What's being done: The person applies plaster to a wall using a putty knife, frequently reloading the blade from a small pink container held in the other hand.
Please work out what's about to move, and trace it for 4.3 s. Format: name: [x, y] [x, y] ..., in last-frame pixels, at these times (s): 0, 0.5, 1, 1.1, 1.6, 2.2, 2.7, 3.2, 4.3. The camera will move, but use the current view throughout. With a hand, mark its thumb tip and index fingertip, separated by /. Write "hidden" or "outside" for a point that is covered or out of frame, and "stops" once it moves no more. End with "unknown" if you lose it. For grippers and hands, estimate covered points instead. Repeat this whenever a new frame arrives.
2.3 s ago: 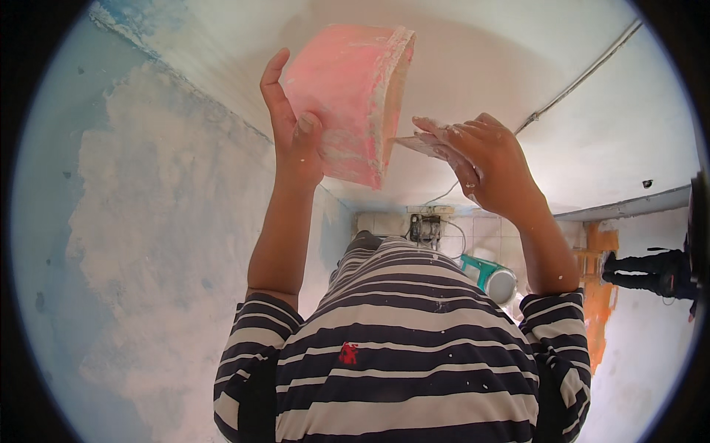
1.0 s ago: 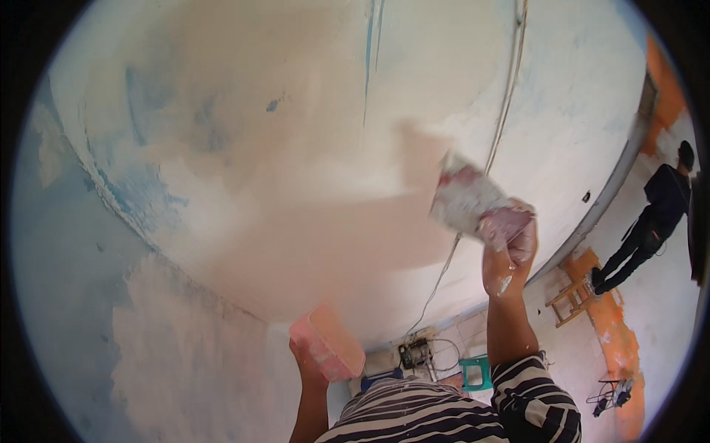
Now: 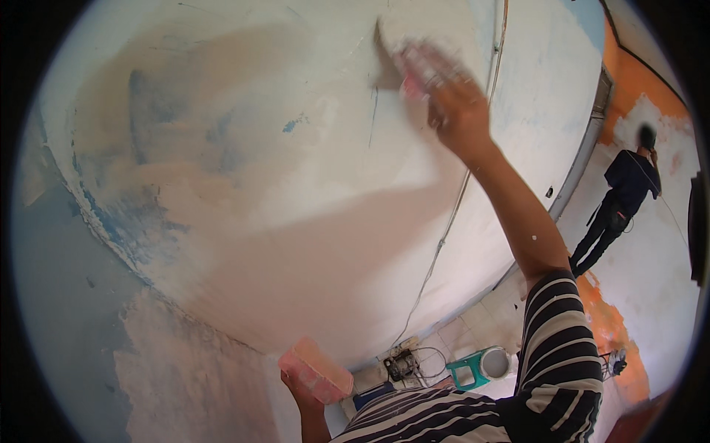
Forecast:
pink plastic plaster container: [316, 371] [327, 367] [326, 363] [326, 363] [331, 368] [328, 373] [322, 383] stops
red plaster-covered putty knife: [416, 61] [421, 60] [433, 46] [395, 146] [418, 98] [422, 57] [442, 140] [362, 279] [404, 39]
left hand: [288, 371]/[299, 355] [299, 366]/[307, 352] [300, 362]/[312, 346] [298, 361]/[308, 345] [302, 365]/[317, 349] [297, 372]/[317, 354] [289, 381]/[311, 363] stops
right hand: [428, 103]/[411, 68] [425, 108]/[407, 71] [448, 96]/[426, 52] [411, 174]/[378, 152] [428, 148]/[416, 102] [434, 106]/[418, 64] [450, 170]/[440, 128] [379, 288]/[358, 277] [416, 80]/[408, 57]

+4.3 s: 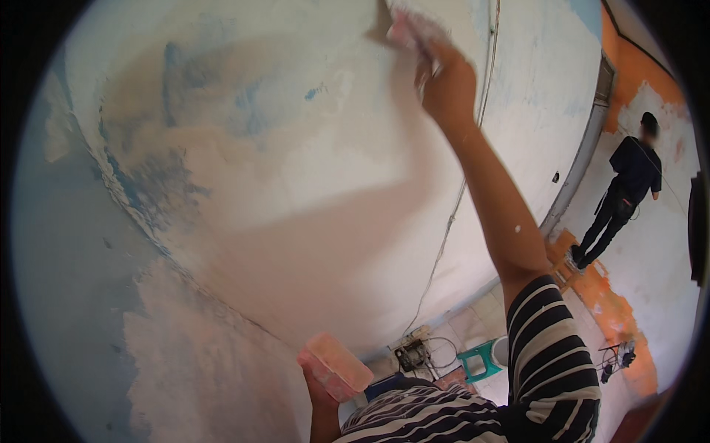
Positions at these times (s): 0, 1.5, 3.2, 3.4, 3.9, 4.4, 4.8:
pink plastic plaster container: [336, 367] [347, 346] [324, 366] [297, 328] [284, 322] [268, 314] [289, 282]
red plaster-covered putty knife: [410, 24] [426, 56] [370, 192] [367, 230] [365, 331] [383, 267] [377, 275]
left hand: [300, 361]/[323, 343] [313, 339]/[333, 325] [283, 371]/[301, 343] [249, 353]/[265, 314] unknown
right hand: [423, 60]/[414, 40] [450, 92]/[439, 51] [396, 202]/[395, 173] [398, 239]/[389, 214] [389, 357]/[377, 337] [405, 272]/[400, 253] [402, 266]/[373, 242]

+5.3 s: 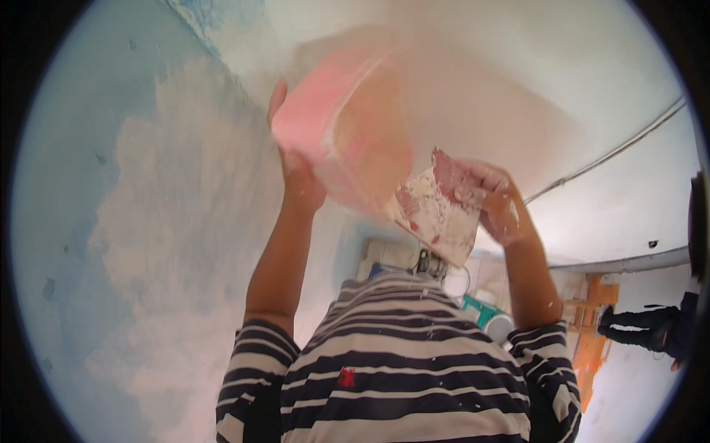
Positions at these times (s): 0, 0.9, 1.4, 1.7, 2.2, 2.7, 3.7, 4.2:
pink plastic plaster container: [344, 131] [342, 190] [334, 189] [330, 189] [322, 196] [309, 210] [317, 216] [313, 214]
red plaster-covered putty knife: [440, 207] outside [444, 5] outside [422, 20] outside [369, 43] [348, 57]
left hand: [292, 159]/[284, 92] [293, 187]/[322, 159] [290, 181]/[326, 161] [289, 179]/[319, 162] [278, 189]/[312, 169] [266, 205]/[299, 185] [275, 206]/[309, 190] [274, 206]/[303, 190]
right hand: [457, 193]/[443, 164] [457, 26]/outside [415, 56]/[396, 32] [429, 23]/outside [389, 71]/[372, 42] [452, 8]/outside [373, 87]/[329, 66] [374, 94]/[323, 68]

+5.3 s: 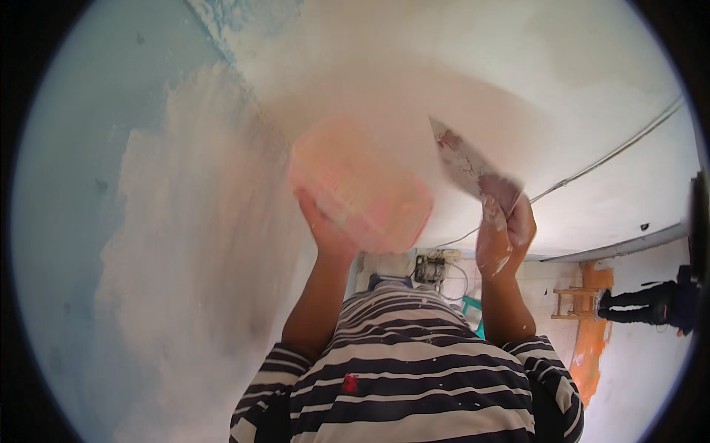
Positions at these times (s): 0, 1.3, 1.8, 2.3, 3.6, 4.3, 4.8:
pink plastic plaster container: [359, 186] [431, 173] [428, 171] [375, 182] [395, 186] [416, 185] [372, 177]
red plaster-covered putty knife: [472, 168] [461, 196] [463, 233] [481, 215] [496, 214] [516, 217] [479, 222]
left hand: [294, 189]/[323, 157] [384, 204]/[362, 106] [380, 193]/[387, 137] [308, 199]/[334, 156] [338, 184]/[356, 152] [372, 178]/[413, 152] [318, 181]/[352, 147]
right hand: [493, 201]/[494, 169] [483, 232]/[470, 187] [477, 232]/[462, 202] [507, 202]/[500, 175] [513, 211]/[497, 186] [538, 218]/[535, 193] [501, 221]/[495, 194]

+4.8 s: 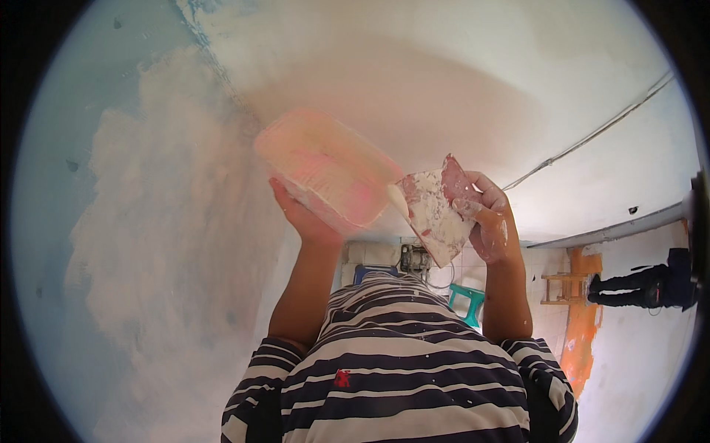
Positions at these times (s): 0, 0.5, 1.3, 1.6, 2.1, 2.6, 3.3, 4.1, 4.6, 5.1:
pink plastic plaster container: [328, 169] [296, 204] [313, 193] [313, 193] [317, 190] [318, 191] [326, 196] [334, 195] [345, 194] [354, 189]
red plaster-covered putty knife: [437, 208] [461, 169] [569, 75] [486, 96] [474, 93] [485, 99] [560, 68] [570, 75] [592, 87] [593, 85]
left hand: [275, 177]/[308, 142] [271, 199]/[286, 180] [283, 187]/[302, 167] [288, 186]/[305, 168] [291, 180]/[309, 166] [294, 181]/[312, 166] [300, 187]/[319, 170] [308, 181]/[328, 169] [320, 176]/[340, 168] [330, 171]/[349, 162]
right hand: [459, 206]/[454, 178] [472, 186]/[488, 166] [554, 93]/[576, 73] [473, 119]/[488, 96] [468, 120]/[478, 88] [468, 124]/[488, 93] [539, 104]/[569, 73] [566, 109]/[571, 68] [600, 119]/[592, 76] [600, 107]/[590, 77]

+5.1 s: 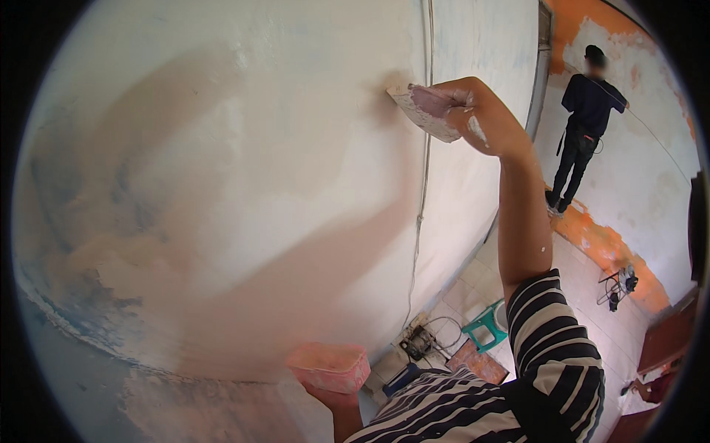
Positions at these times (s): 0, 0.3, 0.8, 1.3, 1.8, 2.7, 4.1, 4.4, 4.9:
pink plastic plaster container: [328, 367] [329, 367] [336, 375] [348, 381] [347, 387] [351, 376] [347, 373] stops
red plaster-covered putty knife: [427, 111] [421, 105] [428, 100] [442, 101] [385, 130] [352, 229] [359, 154] [415, 74] [405, 55]
left hand: [297, 370]/[305, 350] [301, 367]/[309, 351] [306, 377]/[315, 360] [313, 386]/[322, 366] [313, 396]/[322, 373] [320, 384]/[334, 361] [322, 385]/[329, 360] [321, 395]/[319, 369] [318, 384]/[323, 365]
right hand: [449, 124]/[418, 105] [445, 111]/[417, 100] [449, 107]/[413, 92] [466, 106]/[440, 91] [411, 166]/[388, 125] [372, 257]/[349, 238] [369, 203]/[353, 171] [403, 132]/[411, 86] [409, 122]/[412, 74]

